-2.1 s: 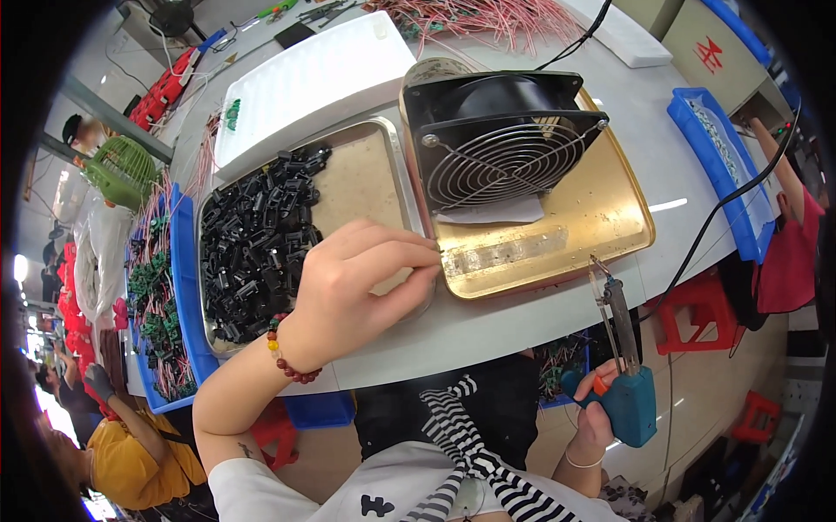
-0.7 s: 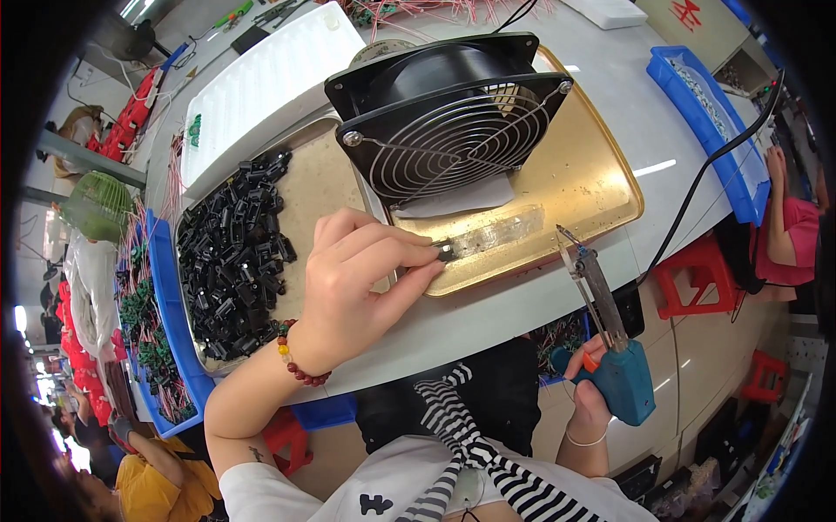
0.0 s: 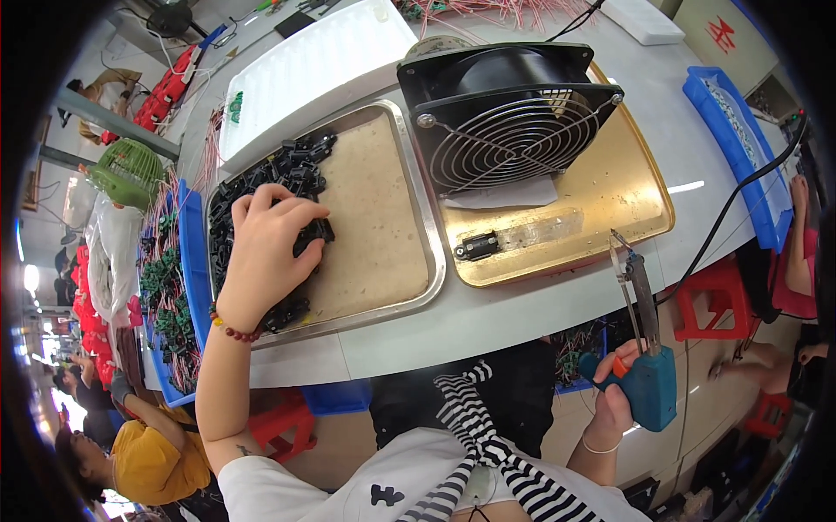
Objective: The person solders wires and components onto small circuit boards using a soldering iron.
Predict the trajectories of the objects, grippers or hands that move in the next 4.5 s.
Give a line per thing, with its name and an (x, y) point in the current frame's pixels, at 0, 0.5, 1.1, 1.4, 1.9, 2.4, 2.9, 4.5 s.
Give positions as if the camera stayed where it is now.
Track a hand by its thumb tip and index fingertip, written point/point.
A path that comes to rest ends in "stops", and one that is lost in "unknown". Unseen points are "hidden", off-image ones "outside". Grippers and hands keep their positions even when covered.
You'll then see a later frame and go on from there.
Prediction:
black plastic battery holder: (315, 234) (400, 244) (533, 235) stops
green circuit board with wires: hidden hidden hidden hidden hidden (242, 111) (112, 87) (361, 264)
left hand: (317, 234)/(323, 215) (394, 243)/(394, 232) (494, 251)/(512, 224) (510, 248)/(521, 227) (409, 246)/(444, 230) (237, 120)/(238, 110) (114, 90)/(113, 89) (357, 287)/(366, 276)

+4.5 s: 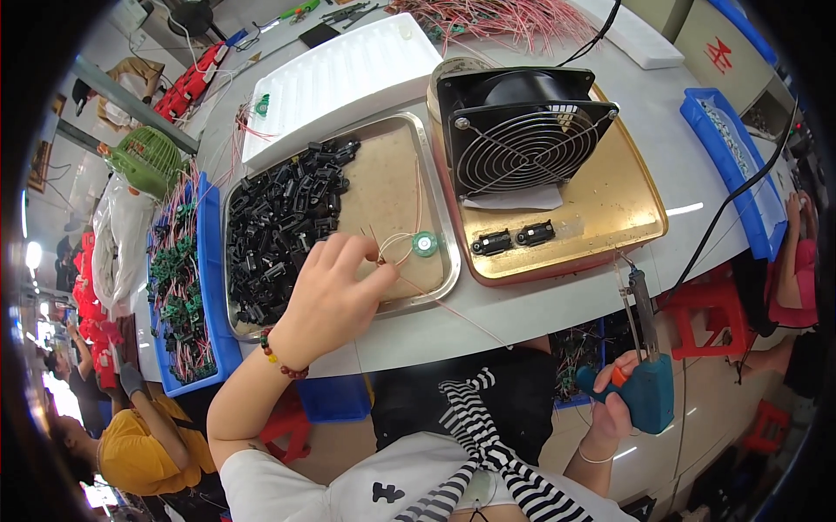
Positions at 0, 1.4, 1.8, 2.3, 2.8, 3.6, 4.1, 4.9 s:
teal soldering gun: (649, 363) (649, 358) (653, 364) (647, 357) (645, 359) (639, 357) (614, 356) (609, 356)
green circuit board with wires: (379, 261) (383, 249) (453, 233) (439, 243) (436, 258) (440, 256) (424, 275) (415, 265)
left hand: (373, 283)/(384, 272) (404, 268)/(402, 271) (480, 249)/(492, 246) (466, 257)/(479, 230) (460, 277)/(474, 266) (456, 277)/(466, 265) (443, 290)/(455, 282) (449, 260)/(465, 253)
right hand: (611, 396)/(628, 363) (613, 393)/(629, 361) (611, 397)/(628, 364) (603, 393)/(623, 359) (601, 393)/(622, 360) (596, 396)/(617, 358) (587, 389)/(591, 358) (581, 390)/(586, 357)

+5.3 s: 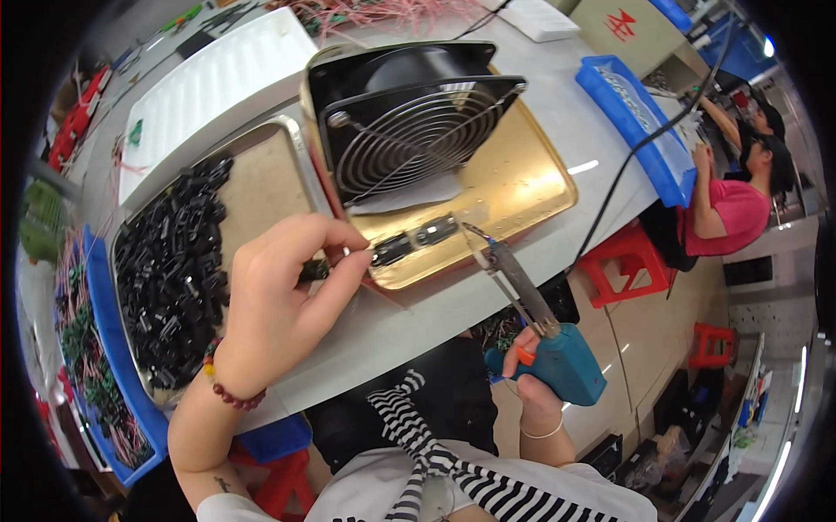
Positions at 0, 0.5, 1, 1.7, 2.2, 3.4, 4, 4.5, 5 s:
teal soldering gun: (551, 334) (515, 352) (515, 350) (518, 346) (529, 347) (539, 340) (517, 350) stops
green circuit board with wires: (313, 270) (330, 264) (342, 264) hidden hidden hidden (306, 235) (315, 238) (316, 237)
left hand: (351, 256)/(350, 242) (364, 247)/(359, 239) (363, 249)/(359, 241) (364, 251)/(360, 243) (365, 251)/(362, 243) (348, 278)/(354, 260) (332, 267)/(330, 254) (335, 269)/(328, 261) (332, 270)/(325, 264)
right hand: (522, 382)/(523, 340) (487, 384)/(491, 365) (482, 384)/(484, 375) (485, 384)/(488, 373) (493, 389)/(496, 351) (500, 390)/(518, 335) (486, 381)/(494, 363) stops

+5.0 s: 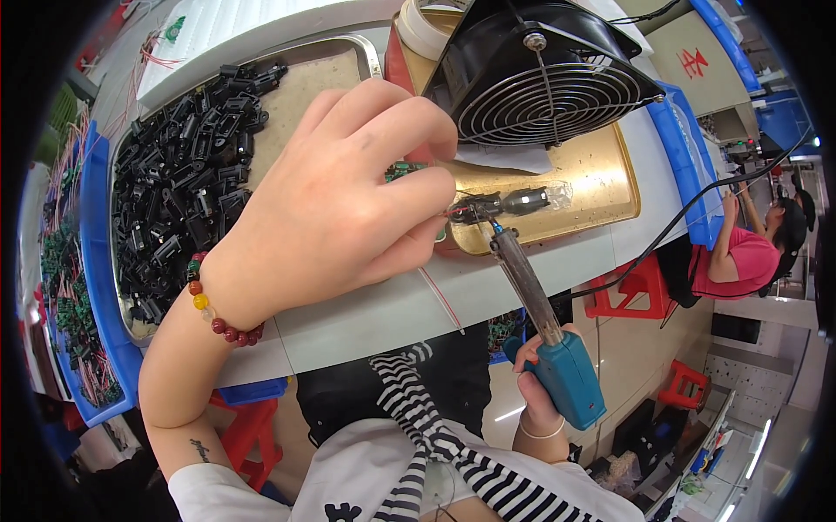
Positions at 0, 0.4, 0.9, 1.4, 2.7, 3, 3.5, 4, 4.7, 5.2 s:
teal soldering gun: (555, 343) (562, 340) (574, 341) (559, 335) (590, 332) (624, 316) (620, 322) (623, 326) (609, 330) (610, 328)
black plastic battery holder: (477, 207) (477, 207) (477, 207) (477, 207) (493, 132) hidden hidden hidden hidden hidden
green circuit board with wires: (402, 170) (405, 168) (404, 168) (390, 171) (202, 171) hidden (54, 208) hidden hidden hidden
left hand: (407, 214)/(410, 204) (409, 214)/(416, 201) (409, 212)/(411, 202) (396, 216)/(401, 202) (236, 185)/(228, 172) unknown
right hand: (519, 368)/(530, 350) (521, 367)/(527, 357) (534, 379)/(542, 340) (534, 369)/(541, 340) (550, 369)/(557, 327) (583, 359)/(597, 315) (575, 360)/(592, 316) (578, 361)/(596, 324) (574, 365)/(587, 331) (571, 363)/(582, 329)

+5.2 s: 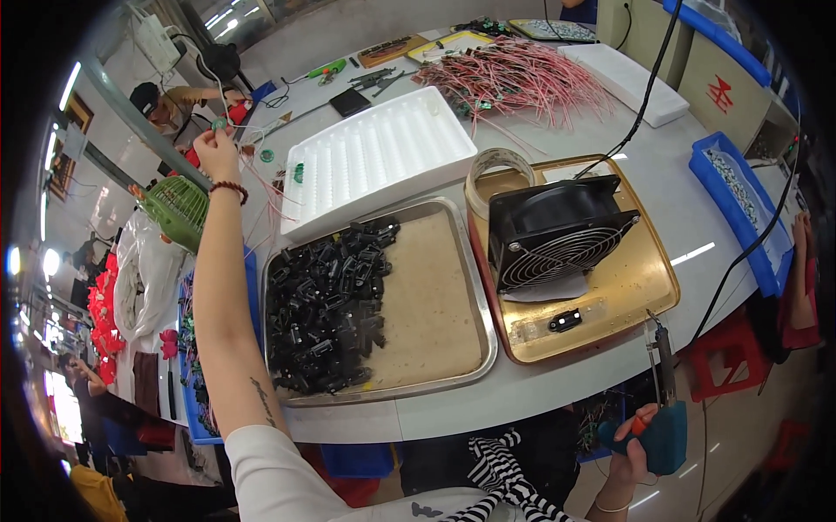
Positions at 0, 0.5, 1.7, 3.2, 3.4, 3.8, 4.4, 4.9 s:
green circuit board with wires: (219, 125) (301, 143) (442, 378) (489, 368) (493, 376) (522, 334) (516, 333) (515, 338)
left hand: (217, 127)/(214, 131) (294, 140)/(291, 140) (421, 366)/(436, 367) (493, 374)/(497, 363) (496, 387)/(504, 378) (532, 347)/(532, 335) (531, 343)/(531, 339) (532, 346)/(543, 338)

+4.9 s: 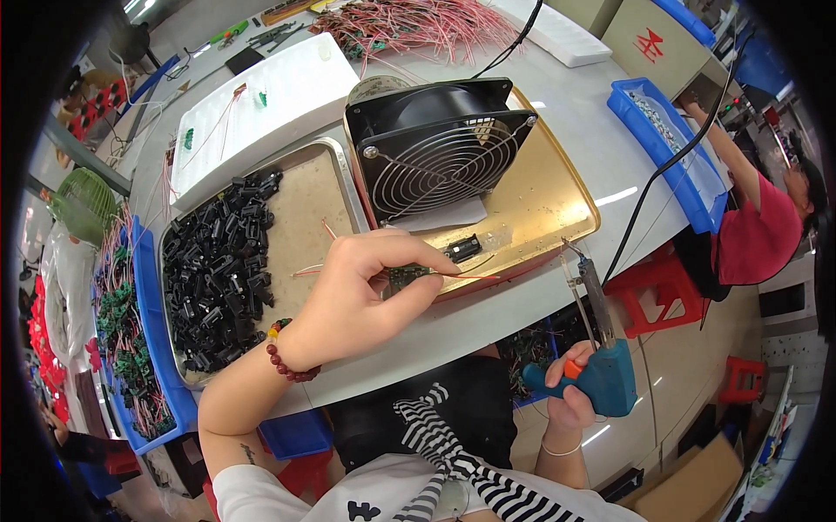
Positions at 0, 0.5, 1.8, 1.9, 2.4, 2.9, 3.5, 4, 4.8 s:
teal soldering gun: (607, 347) (607, 345) (582, 348) (567, 351) (560, 352) (563, 350) (568, 345) (572, 346) (582, 345)
left hand: (428, 283)/(441, 272) (442, 278)/(436, 275) (439, 258)/(439, 246) (431, 258)/(439, 244) (428, 267)/(447, 237) stops
right hand: (569, 390)/(581, 354) (566, 387)/(579, 352) (548, 388)/(561, 351) (535, 389)/(544, 357) (528, 386)/(530, 378) (529, 386)/(533, 377) (532, 391)/(545, 355) (535, 395)/(545, 353) (544, 393)/(558, 347)

